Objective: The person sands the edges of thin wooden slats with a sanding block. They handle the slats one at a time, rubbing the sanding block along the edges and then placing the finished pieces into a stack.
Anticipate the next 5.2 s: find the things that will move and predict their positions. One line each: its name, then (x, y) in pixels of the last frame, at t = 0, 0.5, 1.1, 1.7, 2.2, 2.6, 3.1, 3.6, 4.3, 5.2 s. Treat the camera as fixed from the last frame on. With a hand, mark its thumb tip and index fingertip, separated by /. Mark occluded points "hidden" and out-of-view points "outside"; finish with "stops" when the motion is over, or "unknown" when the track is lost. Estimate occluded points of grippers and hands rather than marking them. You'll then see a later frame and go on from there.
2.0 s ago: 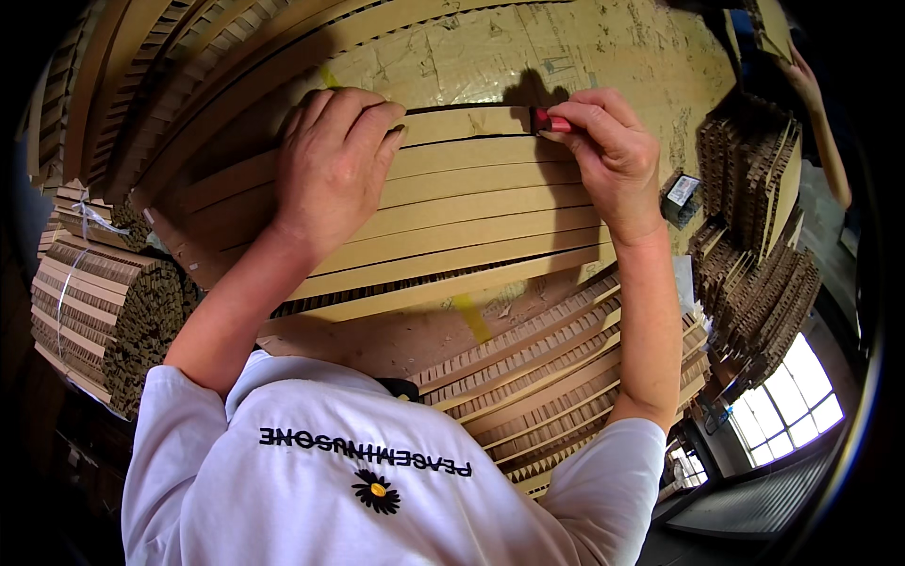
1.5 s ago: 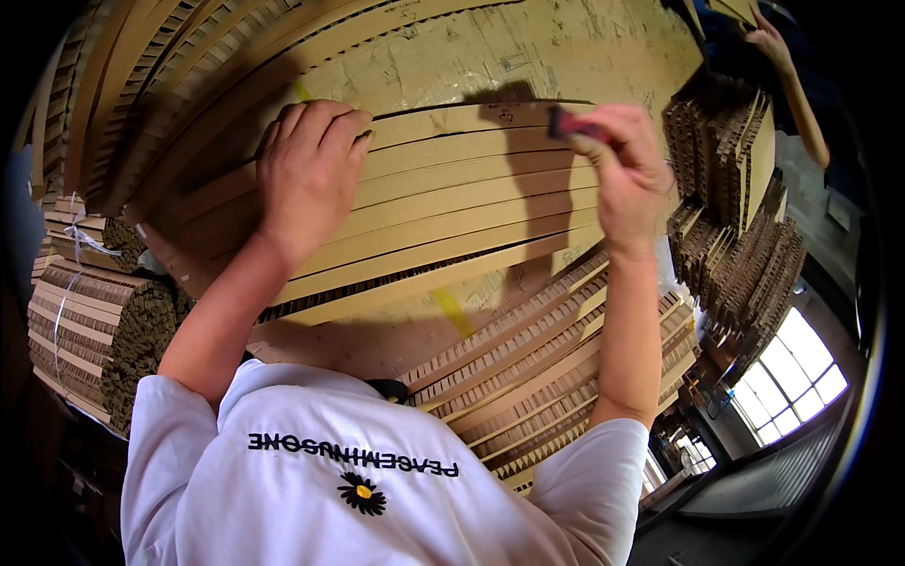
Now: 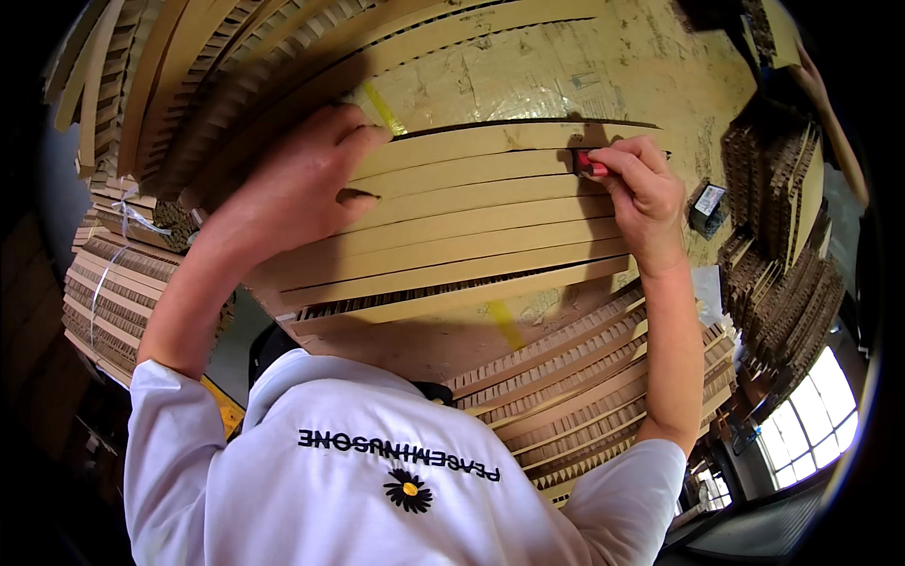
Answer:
small black block with red handle: (587, 163) (655, 165) (679, 174) (662, 182) (596, 185) (590, 182) (580, 145) (574, 145) (571, 145) (591, 211)
long cardboard slat: (438, 146) (482, 120) hidden hidden hidden hidden hidden hidden hidden hidden
long cardboard slat: (441, 175) (480, 153) hidden hidden hidden hidden hidden hidden hidden hidden
long cardboard slat: (444, 202) (444, 202) (444, 202) (444, 202) (472, 193) (465, 188) (453, 156) (440, 161) (444, 157) (451, 152)
long cardboard slat: (447, 228) (447, 228) (447, 228) (447, 228) (447, 228) (447, 228) (447, 228) (447, 228) (447, 228) (463, 220)
left hand: (359, 202)/(382, 136) (355, 186)/(378, 112) unknown
right hand: (594, 166)/(595, 156) (670, 172)/(667, 160) (693, 187)/(689, 176) (668, 184)/(667, 171) (603, 194)/(607, 177) (600, 189)/(604, 175) (589, 154)/(592, 139) (585, 152)/(587, 137) (579, 148)/(581, 138) (600, 216)/(601, 205)

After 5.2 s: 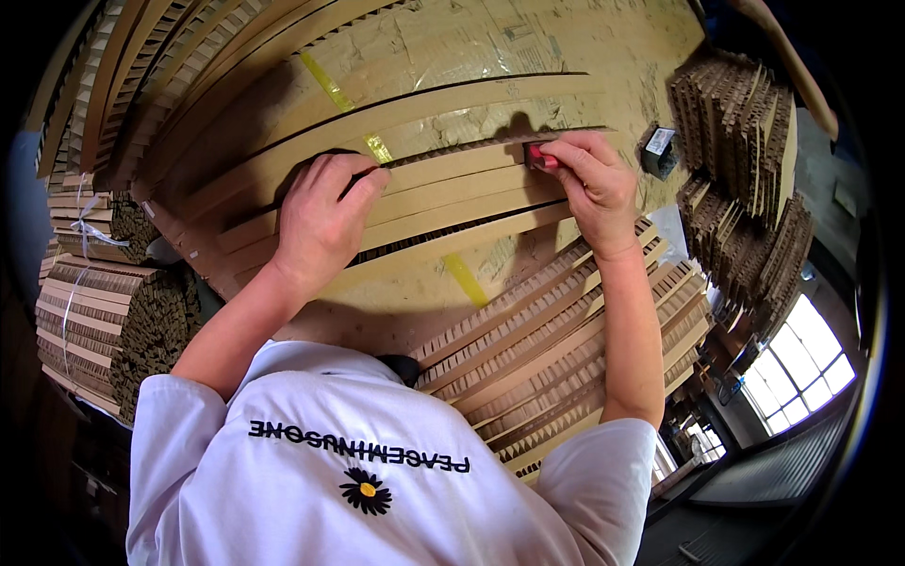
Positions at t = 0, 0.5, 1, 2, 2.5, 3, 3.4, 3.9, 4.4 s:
small black block with red handle: (539, 156) (535, 151) (532, 152) (542, 176) (542, 174) (539, 173) (541, 171) (538, 170) (672, 169)
long cardboard slat: (389, 112) (389, 112) (389, 112) (389, 112) (389, 112) (376, 114) (387, 128) (408, 130) (429, 113)
long cardboard slat: (410, 177) (413, 174) (447, 163) (458, 161) (405, 171) (405, 171) (405, 171) (417, 160) (434, 147)
long cardboard slat: (416, 201) (416, 201) (416, 201) (453, 186) (407, 197) (407, 197) (407, 197) (417, 195) (436, 174)
left hand: (367, 191)/(379, 177) (380, 187)/(391, 164) (432, 168)/(437, 154) (436, 178)/(453, 152) (418, 147)/(430, 87) (324, 233)/(321, 129) (297, 243)/(300, 158) (288, 240)/(304, 169) (301, 210)/(308, 135)
right hand: (549, 160)/(548, 148) (545, 157)/(546, 146) (541, 157)/(545, 150) (554, 184)/(551, 171) (551, 181)/(550, 168) (549, 177)/(549, 167) (550, 177)/(550, 166) (545, 174)/(548, 168) (661, 173)/(663, 166)

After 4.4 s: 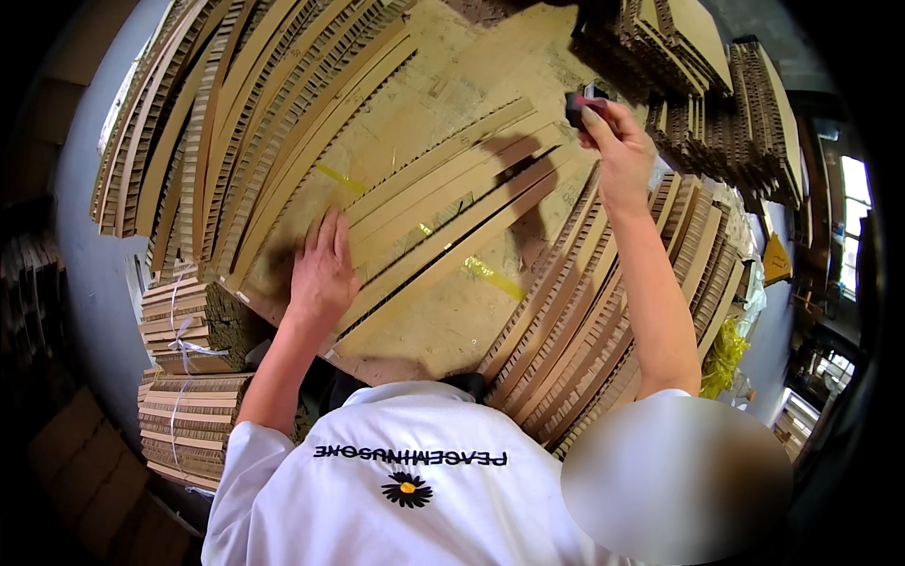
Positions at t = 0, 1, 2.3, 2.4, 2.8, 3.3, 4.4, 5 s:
small black block with red handle: (583, 108) (544, 161) (440, 159) (439, 160) (439, 162) (436, 161) (454, 176) (455, 178)
long cardboard slat: (445, 238) (445, 238) (357, 213) stops
long cardboard slat: (457, 256) (457, 256) (365, 228) stops
left hand: (357, 276)/(341, 220) (336, 245)/(308, 188) (341, 265)/(326, 218) stops
right hand: (577, 116)/(576, 110) (545, 167)/(547, 160) (450, 161)/(439, 152) (450, 162)/(439, 153) (450, 162)/(439, 155) (445, 157)/(439, 148) (465, 177)/(457, 167) (463, 180)/(456, 172)

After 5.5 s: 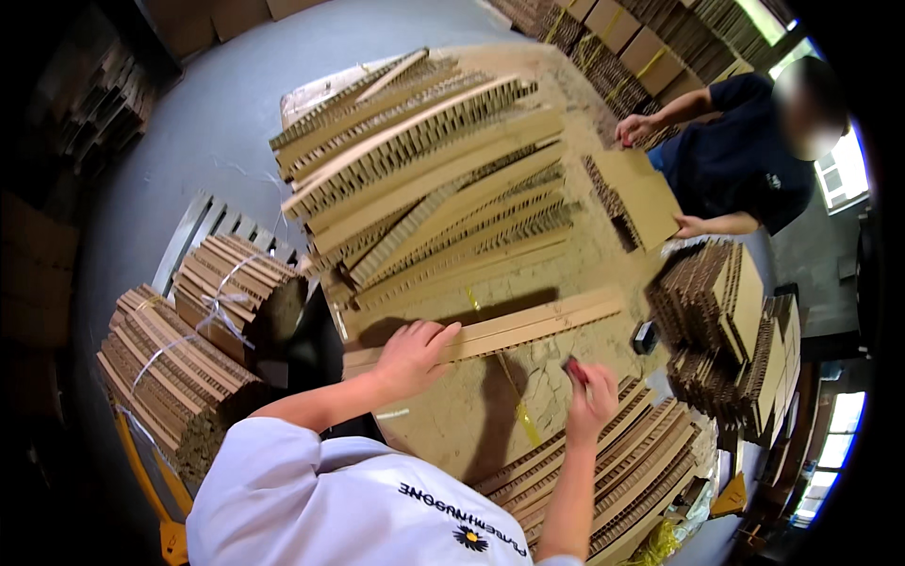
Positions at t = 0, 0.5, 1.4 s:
small black block with red handle: (573, 369) (533, 457) (596, 526)
long cardboard slat: (488, 328) (404, 87) hidden
long cardboard slat: (491, 341) (409, 95) hidden
left hand: (442, 360)/(454, 322) (367, 113)/(366, 93) (566, 457)/(562, 427)
right hand: (577, 373)/(581, 369) (530, 464)/(537, 462) (595, 529)/(601, 524)

